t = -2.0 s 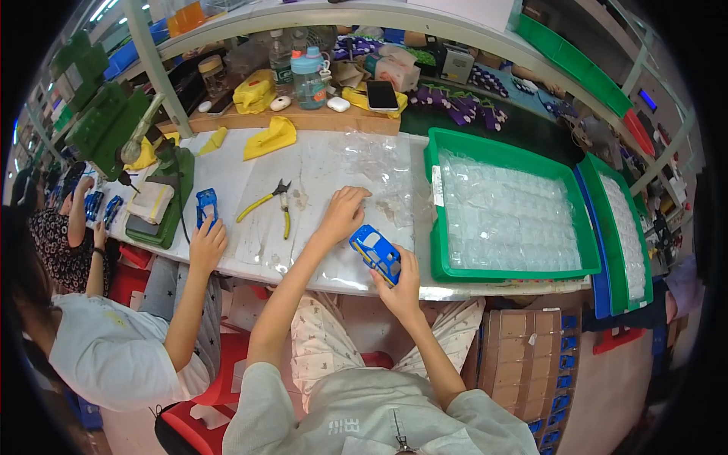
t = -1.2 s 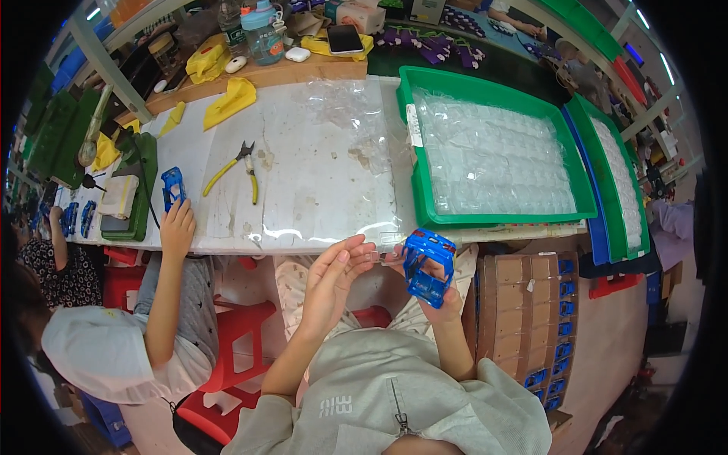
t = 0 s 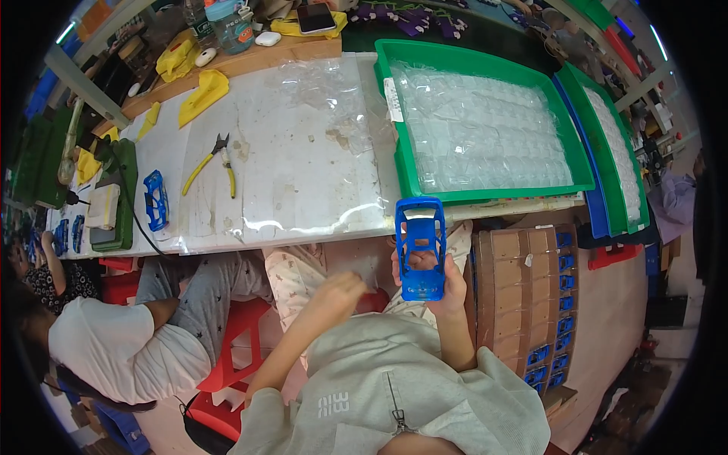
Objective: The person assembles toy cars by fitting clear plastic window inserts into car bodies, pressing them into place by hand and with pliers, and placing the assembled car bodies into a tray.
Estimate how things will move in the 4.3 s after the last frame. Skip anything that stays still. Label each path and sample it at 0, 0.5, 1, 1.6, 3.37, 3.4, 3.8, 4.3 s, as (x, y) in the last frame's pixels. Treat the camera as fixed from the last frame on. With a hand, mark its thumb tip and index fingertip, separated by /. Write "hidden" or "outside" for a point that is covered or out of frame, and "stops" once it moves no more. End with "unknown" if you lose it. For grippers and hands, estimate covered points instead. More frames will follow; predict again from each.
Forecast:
blue toy car body: (421, 249) (381, 235) (351, 209) (348, 216) (357, 232) (359, 234) (372, 243) (372, 244)
clear plastic window insert: (362, 280) (321, 252) (356, 226) (350, 217) (359, 232) (361, 233) (374, 242) (373, 242)
left hand: (355, 299)/(359, 292) (319, 269)/(322, 263) (347, 264)/(351, 255) (349, 253)/(350, 250) (347, 217)/(339, 215) (350, 220)/(342, 218) (364, 233)/(354, 229) (364, 234)/(354, 229)
right hand: (451, 256)/(405, 234) (366, 255)/(398, 216) (350, 249)/(378, 208) (343, 257)/(373, 223) (363, 250)/(386, 215) (368, 246)/(386, 212) (382, 236)/(380, 234) (381, 237)/(381, 236)

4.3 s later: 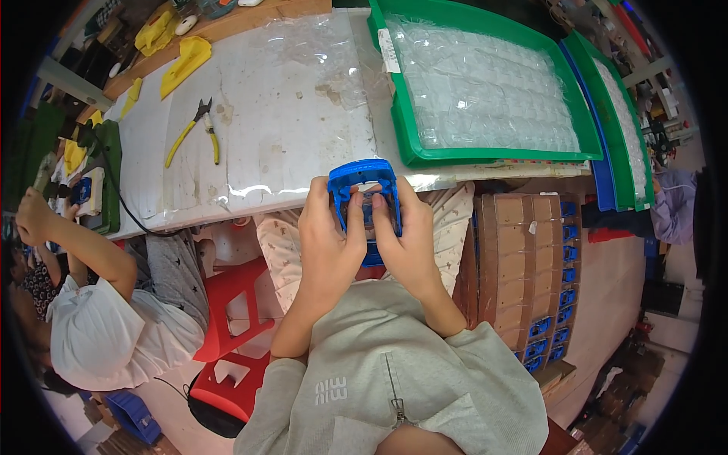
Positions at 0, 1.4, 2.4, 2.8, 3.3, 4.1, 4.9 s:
blue toy car body: (365, 205) (351, 191) (132, 158) (139, 164) stops
clear plastic window insert: (367, 204) (350, 194) hidden hidden hidden hidden hidden
blue toy car body: hidden hidden hidden (545, 325) (583, 280) (448, 245) (444, 250)
clear plastic window insert: hidden hidden hidden (272, 53) (342, 206) (341, 211) (375, 241)
left hand: (357, 194)/(344, 189) (387, 213)/(332, 175) (142, 158)/(127, 168) (282, 65)/(280, 54) (338, 227)/(339, 219) (344, 238)/(350, 231) (359, 271)/(366, 263)
right hand: (376, 197)/(376, 196) (365, 210)/(375, 182) (548, 310)/(553, 317) (545, 314)/(548, 324) (594, 279)/(599, 282) (477, 237)/(426, 206) (475, 244)/(417, 220)

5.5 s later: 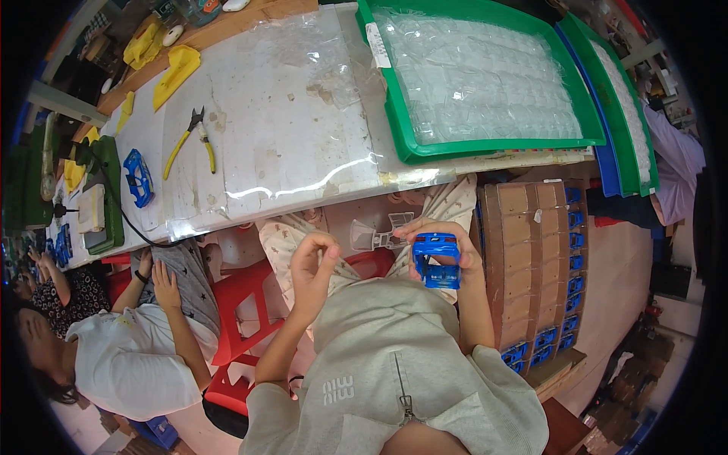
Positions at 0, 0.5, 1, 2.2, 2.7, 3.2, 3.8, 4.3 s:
blue toy car body: (437, 259) (402, 300) (420, 263) (399, 233) (346, 176) (341, 183) stops
clear plastic window insert: (380, 237) (360, 220) (341, 205) (356, 259) (291, 217) (343, 193) stops
left hand: (339, 249)/(336, 253) (376, 280)/(386, 266) (335, 232)/(342, 220) (337, 274)/(347, 264) (294, 237)/(295, 223) (342, 242)/(350, 223) (336, 237)/(344, 220) (346, 222)/(344, 205)
right hand: (470, 257)/(410, 236) (409, 323)/(378, 289) (424, 286)/(399, 247) (420, 210)/(389, 197) (328, 202)/(368, 178) (328, 227)/(366, 174) (331, 228)/(363, 180) (331, 228)/(363, 181)

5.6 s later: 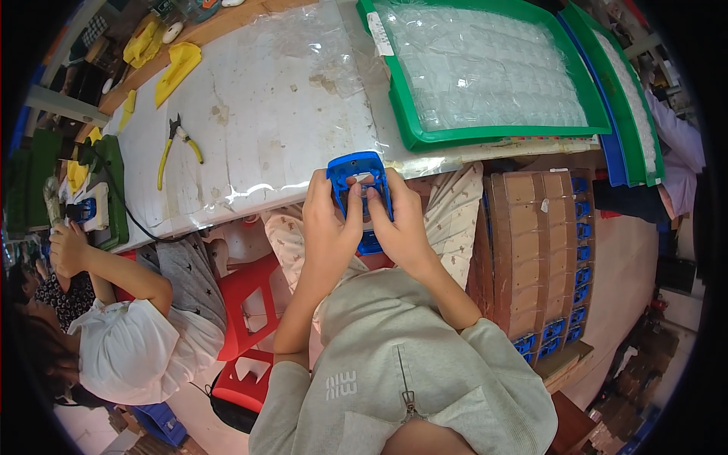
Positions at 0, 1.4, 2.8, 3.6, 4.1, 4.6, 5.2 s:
blue toy car body: (362, 199) (361, 201) (308, 165) (300, 179) (306, 200) (309, 196) (306, 187)
clear plastic window insert: (364, 197) (365, 195) (318, 166) (316, 176) (324, 195) (326, 191) (320, 181)
left hand: (356, 185)/(346, 184) (360, 189)/(354, 177) (321, 174)/(309, 157) (309, 177)/(297, 166) (316, 190)/(309, 183) (319, 191)/(311, 180) (313, 181)/(304, 173)
right hand: (370, 190)/(371, 188) (374, 191)/(382, 183) (330, 181)/(340, 176) (327, 174)/(330, 167) (334, 190)/(335, 180) (332, 184)/(331, 175) (325, 181)/(333, 173)

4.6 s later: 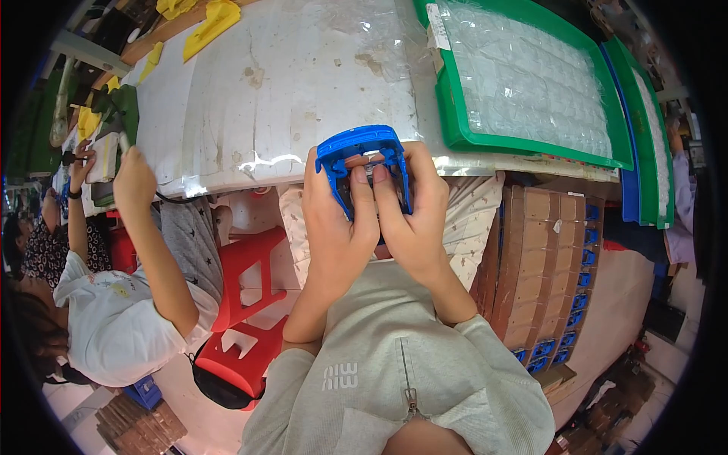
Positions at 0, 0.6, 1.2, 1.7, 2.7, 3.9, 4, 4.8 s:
blue toy car body: (364, 175) (355, 167) (340, 160) (344, 159) (201, 104) stops
clear plastic window insert: (369, 173) (361, 162) (353, 160) (352, 156) hidden hidden hidden hidden
blue toy car body: hidden hidden hidden hidden hidden (576, 342) (580, 339) (464, 235)
clear plastic window insert: hidden hidden hidden hidden hidden (329, 105) (329, 105) (399, 219)
left hand: (361, 171)/(353, 159) (352, 161)/(345, 150) (336, 146)/(333, 141) (337, 143)/(333, 141) (282, 25)/(279, 13) (324, 130)/(319, 105) (333, 135)/(330, 109) (390, 255)/(403, 249)
right hand: (378, 167)/(378, 157) (366, 163)/(376, 156) (362, 185)/(353, 171) (364, 171)/(363, 168) (526, 247)/(528, 245) (574, 333)/(579, 347) (578, 329)/(583, 342) (488, 243)/(456, 198)

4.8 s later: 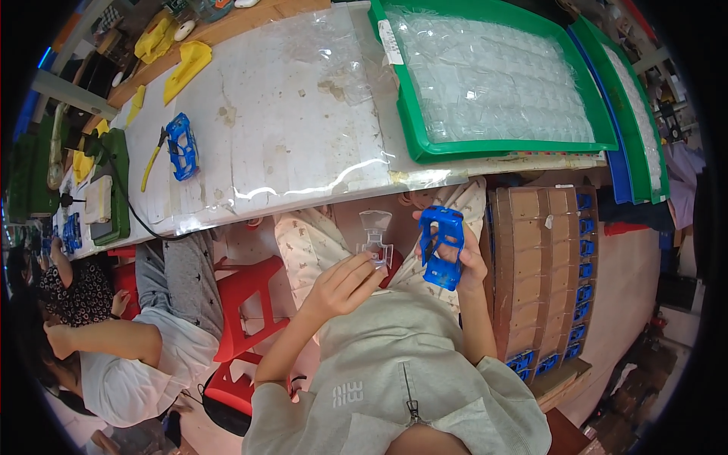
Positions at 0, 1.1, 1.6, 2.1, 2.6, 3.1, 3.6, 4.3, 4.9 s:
blue toy car body: (441, 247) (450, 264) (419, 296) (456, 258) (455, 257) (464, 254) (457, 266) (419, 300) (423, 246)
clear plastic window insert: (374, 239) (389, 242) (385, 245) (383, 247) (392, 231) (401, 239) (403, 237) (403, 247) (402, 256)
left hand: (371, 274)/(382, 268) (323, 233)/(334, 239) (392, 273)/(402, 259) (368, 263)/(375, 256) (372, 274)/(384, 260) (378, 269)/(386, 264) (356, 240)/(358, 239) (393, 275)/(399, 260) (385, 292)/(389, 298)
right hand: (464, 251)/(431, 211) (480, 266)/(420, 242) (436, 317)/(402, 278) (471, 286)/(445, 234) (474, 281)/(441, 232) (488, 272)/(451, 227) (487, 278)/(431, 246) (433, 320)/(401, 284) (451, 227)/(406, 212)

